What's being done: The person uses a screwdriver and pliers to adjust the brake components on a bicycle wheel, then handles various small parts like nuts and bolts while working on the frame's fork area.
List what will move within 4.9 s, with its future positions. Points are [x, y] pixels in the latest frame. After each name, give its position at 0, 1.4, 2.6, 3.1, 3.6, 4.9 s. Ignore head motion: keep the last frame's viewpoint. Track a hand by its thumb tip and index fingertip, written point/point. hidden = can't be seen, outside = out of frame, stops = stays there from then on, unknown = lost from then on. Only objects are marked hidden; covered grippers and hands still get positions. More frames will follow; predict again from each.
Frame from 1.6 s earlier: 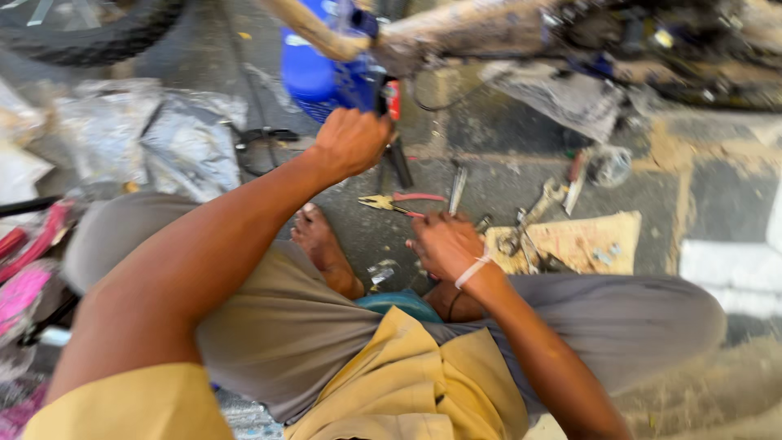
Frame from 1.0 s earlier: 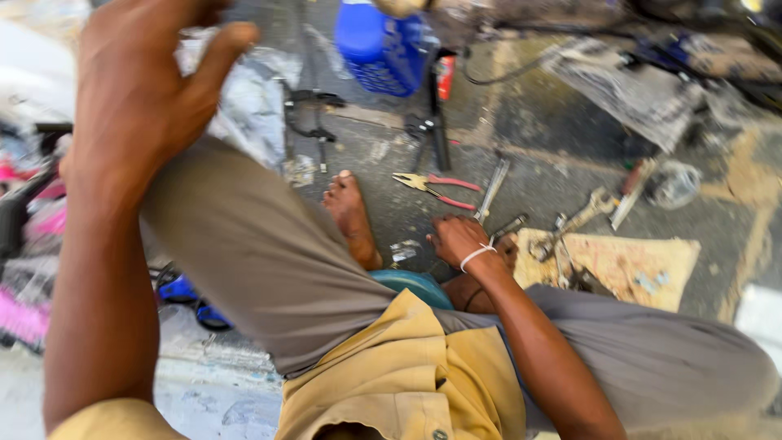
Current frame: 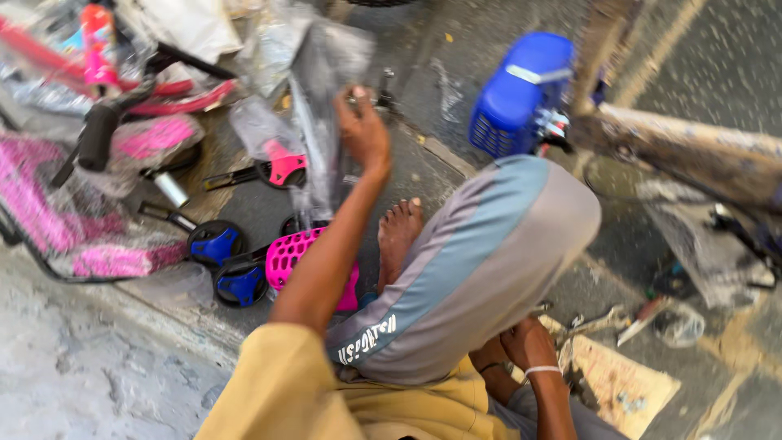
black brake caliper: [382, 98] [573, 340] [510, 266] [506, 302] [515, 305] [521, 290]
pink-handled screwdriver: hidden [608, 388] [557, 405] outside outside outside
silvery plastic bag: [328, 98] [369, 105] stops
left hand: [363, 93]/[350, 88] [580, 308]/[570, 330] [531, 273]/[528, 289] [522, 297]/[515, 321] [526, 293]/[518, 323] [524, 281]/[517, 305]
right hand: [501, 328]/[506, 317] [694, 405]/[595, 357] outside outside outside outside

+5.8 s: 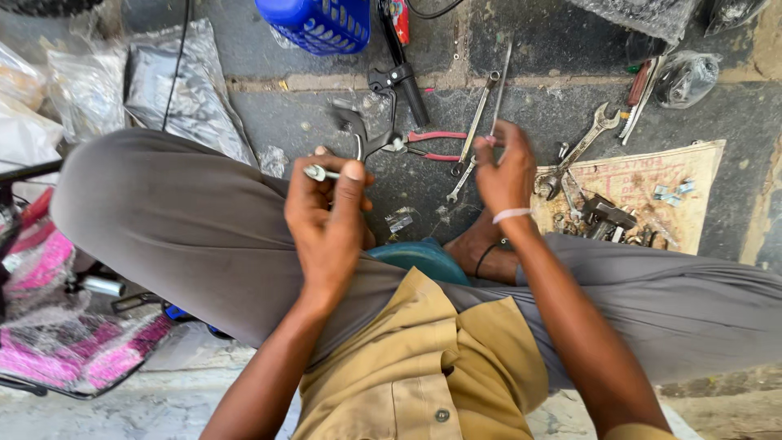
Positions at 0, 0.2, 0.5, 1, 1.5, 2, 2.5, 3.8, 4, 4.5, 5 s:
black brake caliper: [364, 149] [366, 130] [381, 140] [392, 145] [392, 144] [394, 144] [395, 147] [396, 145] [380, 141] [380, 173] [376, 146]
small open-ended spanner: [462, 180] [462, 180] [462, 180] [462, 180] [462, 180] [462, 180] [462, 180] [462, 180] [462, 180] [464, 161] [457, 126]
left hand: [350, 167]/[346, 171] [388, 172]/[373, 170] [403, 178]/[391, 173] [419, 190]/[405, 185] [413, 186]/[401, 183] [413, 188]/[404, 183] [416, 192]/[406, 187] [419, 193]/[406, 185] [393, 173]/[386, 171] [367, 155]/[350, 168] [382, 160]/[372, 120]
right hand: [482, 141]/[494, 128] [439, 165]/[456, 146] [450, 147]/[444, 151] [458, 156]/[465, 157] [455, 160]/[461, 156] [465, 157]/[460, 162] [458, 158]/[447, 170] [471, 151]/[457, 172] [509, 111]/[502, 120] [451, 188]/[470, 168] [455, 144]/[444, 153]

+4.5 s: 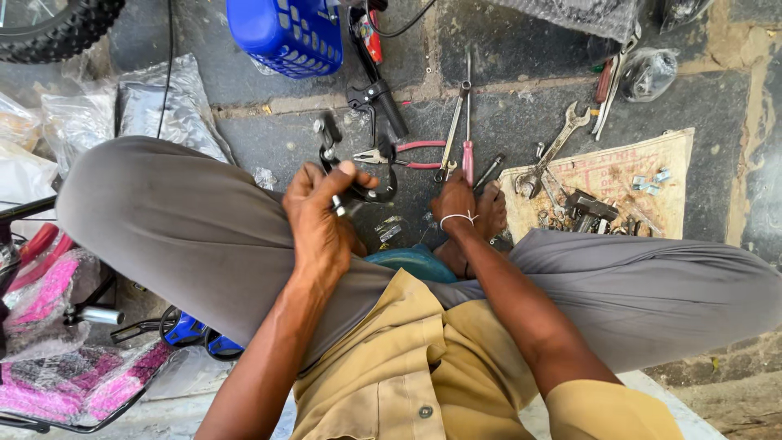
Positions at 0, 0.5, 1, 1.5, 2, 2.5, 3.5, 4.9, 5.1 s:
black brake caliper: [357, 181] [353, 157] [376, 217] [386, 262] [384, 288] [402, 308] [409, 312] stops
small open-ended spanner: [447, 172] [423, 143] [394, 293] [409, 421] [417, 366] [413, 384] [408, 394] [408, 410] [401, 407]
left hand: [343, 164]/[328, 177] [358, 168]/[349, 133] [387, 222]/[372, 161] [396, 294]/[393, 238] [391, 290]/[394, 260] [392, 267]/[416, 284] [393, 265]/[420, 278] stops
right hand: [438, 199]/[455, 180] [433, 154]/[423, 163] [402, 218]/[404, 228] [420, 285]/[425, 256] [420, 282]/[422, 261] [426, 304]/[424, 279] [422, 304]/[428, 286] [448, 286]/[443, 278] [451, 290]/[445, 274]

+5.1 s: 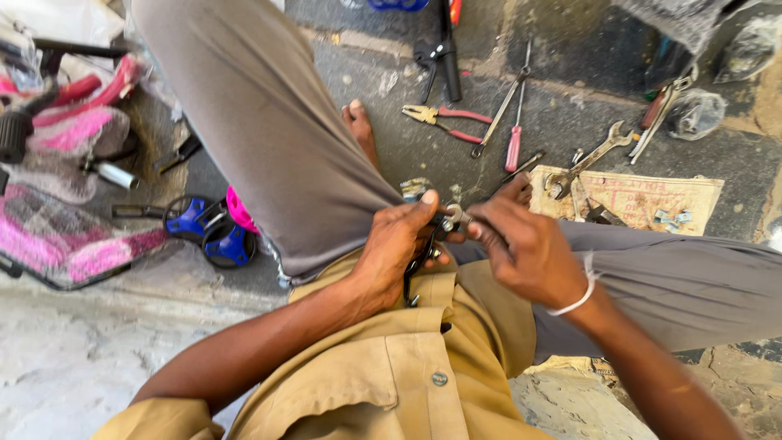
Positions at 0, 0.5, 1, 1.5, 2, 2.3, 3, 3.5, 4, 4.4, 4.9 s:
black brake caliper: [425, 244] [430, 243] [432, 244] [430, 247] [430, 247] [426, 245] [429, 250] [426, 242] [387, 249] [390, 253] [405, 242]
small open-ended spanner: [463, 218] [461, 221] [476, 207] [461, 232] [466, 226] [462, 227] [465, 232] [450, 239] [461, 236] [452, 233] [437, 243]
left hand: [430, 192]/[452, 216] [429, 196]/[449, 220] [430, 199]/[449, 225] [430, 203]/[449, 230] [430, 201]/[449, 230] [430, 202]/[447, 230] [433, 203]/[450, 232] [429, 201]/[445, 223] [356, 174]/[384, 191] [353, 174]/[377, 178] [407, 184]/[427, 216]
right hand: [484, 218]/[482, 204] [497, 223]/[490, 205] [492, 234]/[480, 212] [486, 238]/[472, 230] [499, 228]/[481, 221] [491, 224]/[474, 215] [485, 233]/[484, 223] [460, 243]/[454, 258] [451, 239]/[441, 231] [429, 240]/[424, 243] [452, 258]/[446, 249]

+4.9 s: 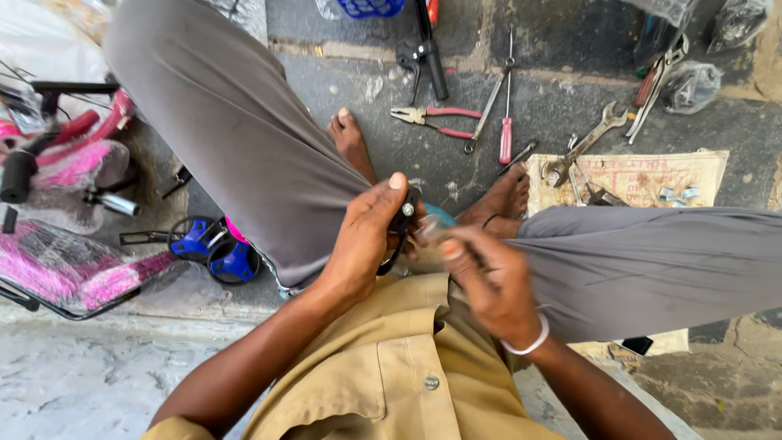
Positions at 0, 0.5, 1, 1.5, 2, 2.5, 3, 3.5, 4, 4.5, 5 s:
black brake caliper: [401, 232] [423, 243] [414, 253] [429, 248] [431, 242] [430, 243] [433, 242] [431, 244] stops
small open-ended spanner: [433, 231] [449, 226] [446, 223] [444, 219] [454, 219] [452, 224] [461, 209] [462, 229] [454, 223] [455, 228] [469, 229]
left hand: [398, 174]/[421, 205] [426, 192]/[435, 231] [430, 199]/[449, 222] [424, 193]/[440, 216] [423, 214]/[452, 208] [426, 187]/[450, 216] [427, 190]/[447, 222] [426, 192]/[452, 218] [429, 198]/[446, 228] [427, 197]/[454, 220] [427, 196]/[455, 223]
right hand: [447, 245]/[443, 236] [460, 237]/[460, 231] [460, 229]/[454, 207] [454, 227]/[459, 212] [447, 227]/[453, 216] [442, 230]/[461, 228] [489, 210]/[466, 205] [479, 234]/[475, 228] [480, 219]/[448, 210] [464, 219]/[475, 218] [484, 230]/[487, 222]

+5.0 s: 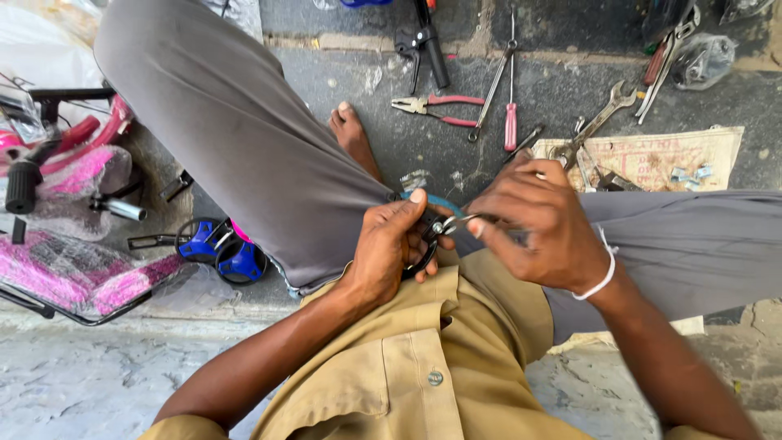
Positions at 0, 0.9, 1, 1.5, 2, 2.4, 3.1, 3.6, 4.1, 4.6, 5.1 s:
black brake caliper: [429, 242] [416, 218] [428, 219] [374, 118] [337, 93] [399, 79] [400, 88] [399, 95] [370, 72] outside outside
small open-ended spanner: [462, 221] [502, 87] [505, 78] hidden hidden hidden hidden hidden hidden hidden hidden
left hand: [417, 190]/[448, 214] [435, 237]/[438, 227] [438, 258]/[434, 237] [354, 75]/[376, 72] [357, 27]/[363, 3] [410, 50]/[403, 40] [408, 65]/[401, 57] [400, 64]/[394, 60] [365, 39]/[357, 31] outside outside
right hand: [476, 222]/[480, 213] [511, 136]/[516, 133] [510, 98]/[507, 93] [395, 105]/[410, 120] [387, 74]/[374, 57] [448, 78]/[448, 78] [446, 90]/[440, 100] [444, 86]/[426, 89] [433, 89]/[421, 87] [430, 88]/[421, 86] [410, 98]/[403, 102]

